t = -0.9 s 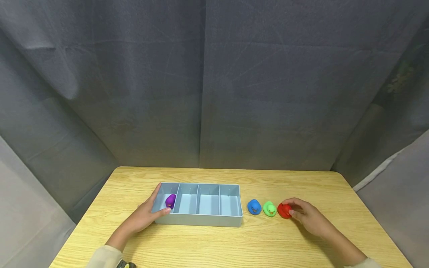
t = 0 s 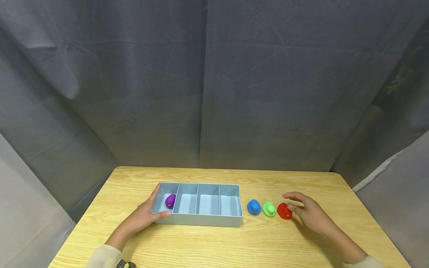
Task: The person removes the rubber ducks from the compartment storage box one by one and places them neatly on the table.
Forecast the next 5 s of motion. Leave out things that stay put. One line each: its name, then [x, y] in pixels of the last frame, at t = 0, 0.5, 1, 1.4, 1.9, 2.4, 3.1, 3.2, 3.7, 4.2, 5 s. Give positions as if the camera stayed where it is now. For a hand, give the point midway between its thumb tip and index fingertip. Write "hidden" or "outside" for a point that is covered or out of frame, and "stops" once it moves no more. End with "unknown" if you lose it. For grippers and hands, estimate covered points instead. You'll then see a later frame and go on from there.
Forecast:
right hand: [289, 198] [280, 194] [264, 191] [249, 194] [235, 197] [220, 198] [196, 197] [194, 197] [181, 197] [176, 196] [174, 197]

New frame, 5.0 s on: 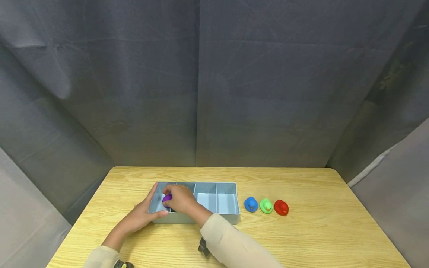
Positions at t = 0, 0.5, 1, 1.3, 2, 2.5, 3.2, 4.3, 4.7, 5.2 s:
purple rubber duck: [167, 199] [166, 200] [165, 201] [164, 200] [165, 196] [166, 191] [172, 189] [196, 190] [205, 190] [217, 190]
right hand: [171, 197] [173, 196] [171, 196] [170, 193] [171, 189] [173, 184] [179, 184] [203, 185] [213, 185] [224, 186]

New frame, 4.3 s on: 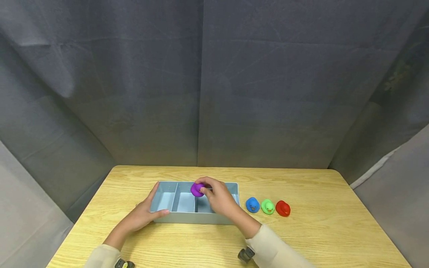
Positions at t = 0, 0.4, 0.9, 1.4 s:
purple rubber duck: [198, 190] [207, 190] [218, 190] [229, 192]
right hand: [205, 185] [214, 185] [225, 187] [236, 188]

